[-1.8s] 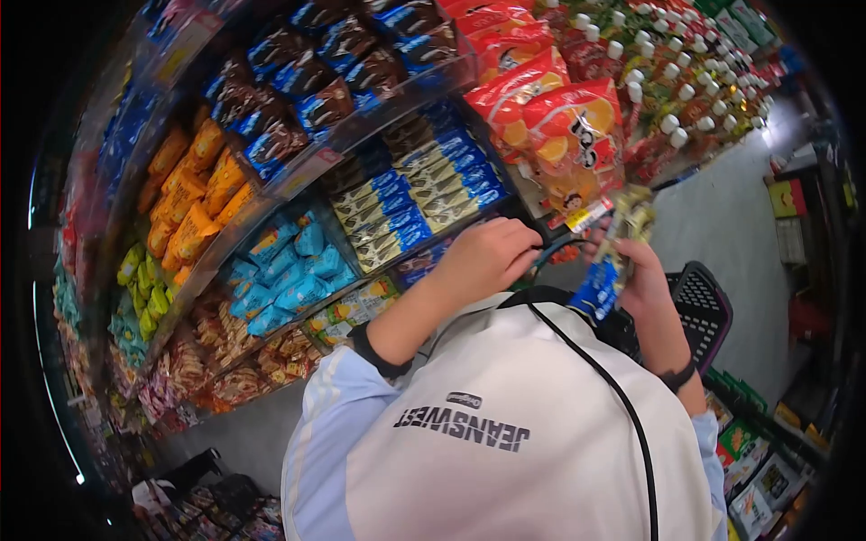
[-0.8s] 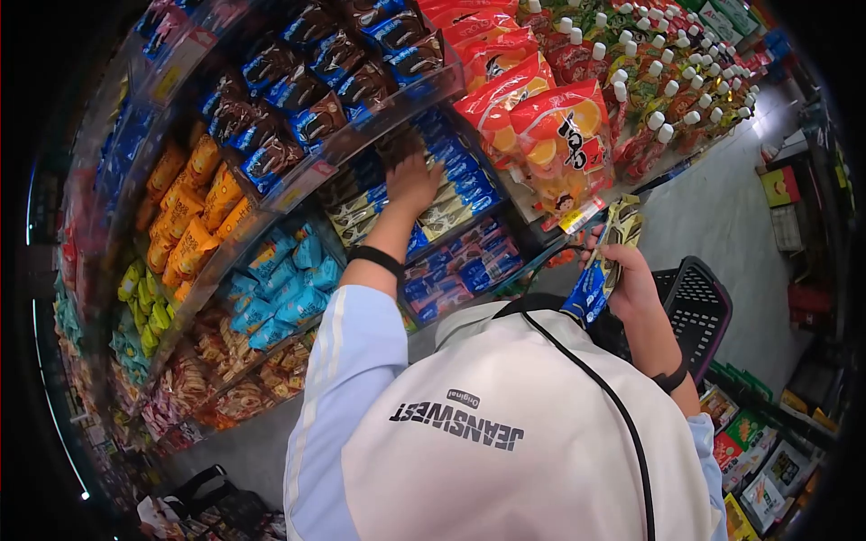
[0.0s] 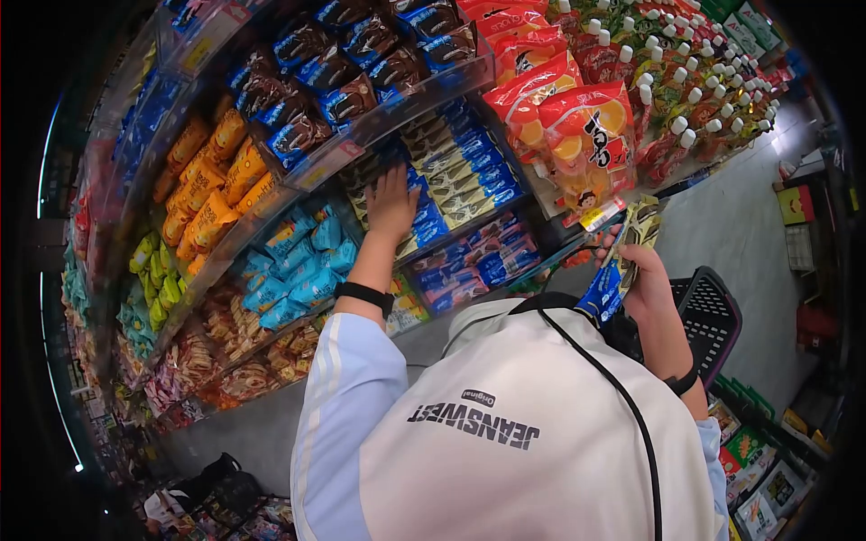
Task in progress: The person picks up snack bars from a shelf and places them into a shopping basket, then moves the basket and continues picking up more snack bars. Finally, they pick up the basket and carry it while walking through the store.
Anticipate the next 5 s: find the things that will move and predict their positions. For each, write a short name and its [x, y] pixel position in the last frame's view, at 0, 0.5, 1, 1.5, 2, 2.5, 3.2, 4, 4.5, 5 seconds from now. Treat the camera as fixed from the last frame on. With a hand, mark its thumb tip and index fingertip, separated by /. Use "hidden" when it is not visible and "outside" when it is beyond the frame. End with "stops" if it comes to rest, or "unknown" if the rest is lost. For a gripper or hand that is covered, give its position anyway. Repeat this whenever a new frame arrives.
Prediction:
blue and gold snack bar bunch: [620, 262] [625, 262] [602, 259] [614, 269] [622, 270] [608, 260] [638, 270] [649, 283] [654, 283] [642, 276]
blue and gold snack bar: hidden hidden [578, 250] [409, 169] [406, 201] hidden hidden hidden hidden hidden
blue and gold snack bar: hidden hidden hidden hidden hidden hidden [482, 171] [439, 148] [463, 169] hidden
left hand: [418, 191]/[400, 165] [522, 217]/[540, 187] [580, 260]/[575, 230] [400, 206]/[408, 203] [403, 215]/[409, 203] [469, 224]/[470, 215] [470, 194]/[465, 174] [449, 155]/[445, 156] [452, 167]/[465, 170] [435, 198]/[426, 198]
right hand: [623, 248]/[613, 226] [628, 246]/[617, 225] [612, 234]/[596, 222] [618, 240]/[611, 233] [627, 242]/[624, 236] [622, 233]/[607, 218] [641, 237]/[626, 215] [651, 246]/[646, 236] [656, 246]/[650, 239] [643, 236]/[635, 233]

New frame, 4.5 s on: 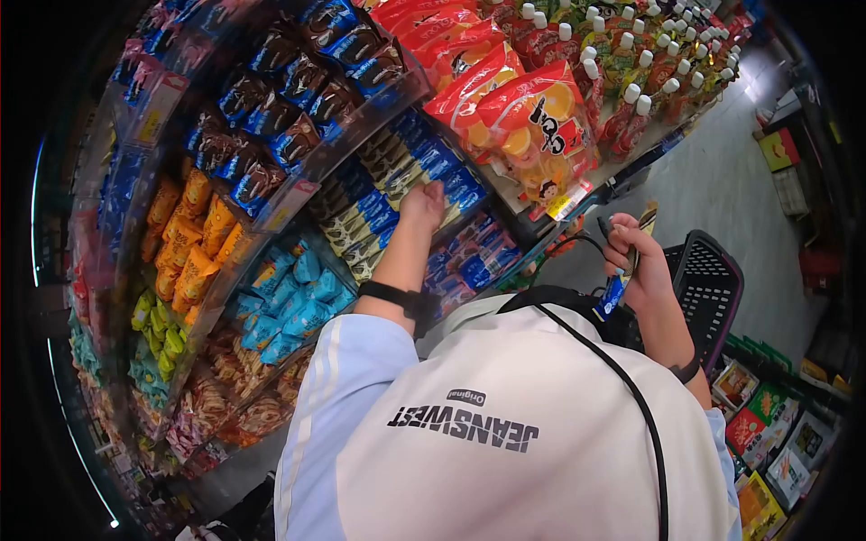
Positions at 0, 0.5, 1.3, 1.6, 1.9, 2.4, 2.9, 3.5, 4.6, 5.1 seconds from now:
blue and gold snack bar bunch: [626, 264] [611, 260] [543, 228] [370, 223] [374, 247] hidden hidden hidden hidden hidden
gray shopping basket with purple handles: [704, 291] [704, 291] [704, 291] [704, 291] [704, 291] [704, 291] [704, 291] [704, 291] [698, 317] [704, 290]
left hand: [416, 180]/[429, 180] [399, 216]/[391, 217] [540, 265]/[529, 237] [374, 220]/[375, 223] [363, 235]/[372, 232] [385, 233]/[380, 232] [422, 220]/[414, 209] [454, 211]/[452, 204] [590, 362]/[588, 362] [631, 291]/[629, 291]
right hand: [622, 226]/[615, 219] [605, 219]/[597, 216] [564, 200]/[530, 201] [586, 213]/[563, 211] [600, 217]/[580, 214] [613, 219]/[597, 215] [615, 220]/[602, 213] [659, 244]/[650, 237] [648, 320]/[665, 317] [708, 322]/[711, 316]

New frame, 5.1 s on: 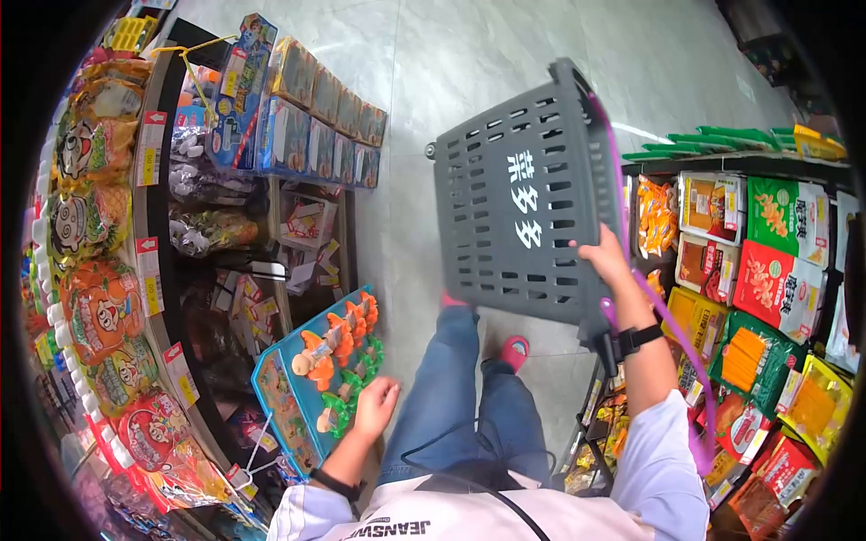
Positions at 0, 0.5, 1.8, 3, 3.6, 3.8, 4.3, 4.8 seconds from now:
gray shopping basket with purple handles: [530, 210] [479, 218] [599, 197] [721, 323] [656, 251] [671, 268] [645, 491] [522, 478]
left hand: [396, 387]/[396, 386] [337, 262]/[363, 259] [553, 132]/[447, 161] [849, 317]/[780, 344] unknown
right hand: [580, 249]/[581, 224] [606, 338]/[596, 297] [608, 322]/[594, 296] [583, 334]/[574, 313] [569, 309]/[549, 292] [602, 362]/[594, 336] [601, 488]/[607, 470] [548, 525]/[557, 515]

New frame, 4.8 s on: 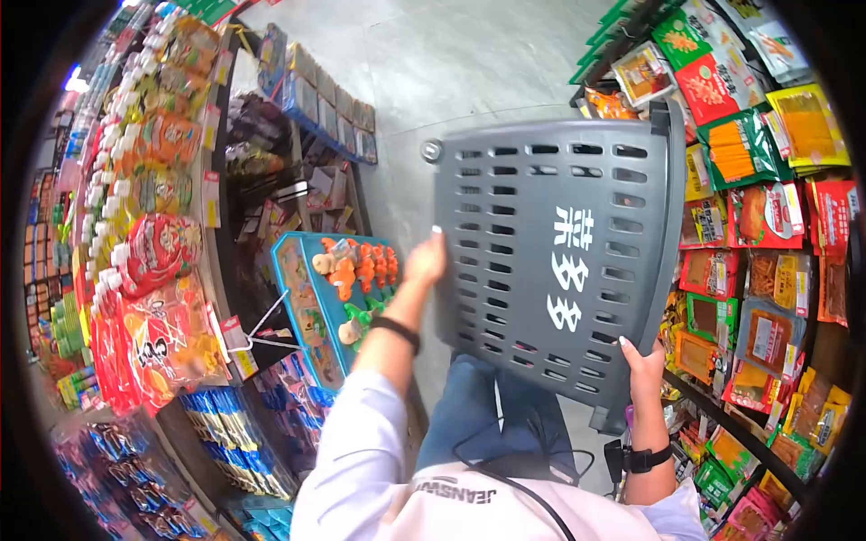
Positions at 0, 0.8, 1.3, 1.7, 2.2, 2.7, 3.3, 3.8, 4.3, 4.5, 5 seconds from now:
gray shopping basket with purple handles: [555, 257] [550, 269] [540, 263] [530, 255] [520, 244] [518, 262] [544, 331] [543, 367] [536, 356] stops
left hand: [440, 232]/[434, 252] [432, 387]/[437, 386] [552, 306]/[539, 302] unknown
right hand: [624, 341]/[629, 327] [611, 286]/[623, 288] [585, 296]/[603, 296] [554, 291]/[571, 293] [495, 291]/[516, 276] [511, 355]/[528, 339] [522, 394]/[537, 370] [501, 391]/[513, 367] [540, 479]/[539, 472] [508, 464]/[506, 455] [539, 433]/[536, 425]

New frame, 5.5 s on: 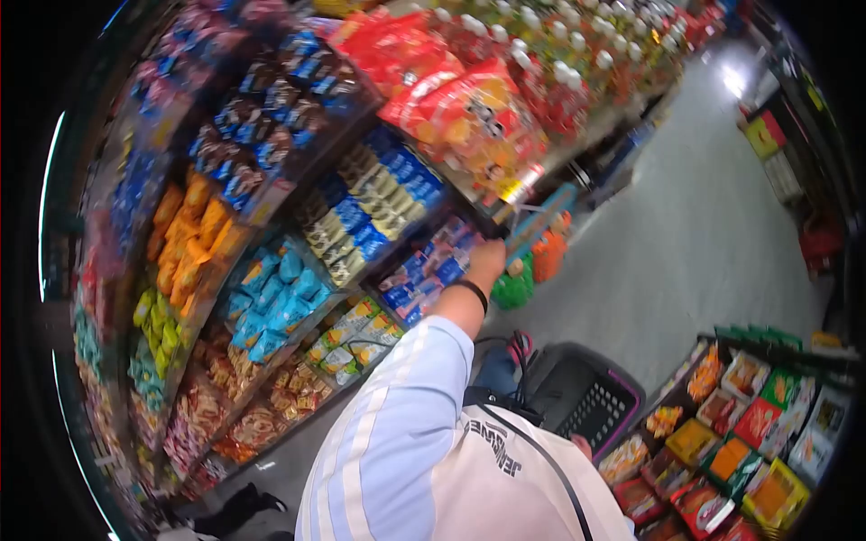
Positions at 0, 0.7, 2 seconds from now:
left hand: [502, 252]/[500, 251] [390, 437]/[392, 444] [283, 338]/[299, 333]
right hand: [571, 439]/[570, 434] [544, 323]/[545, 328] [152, 506]/[144, 485]

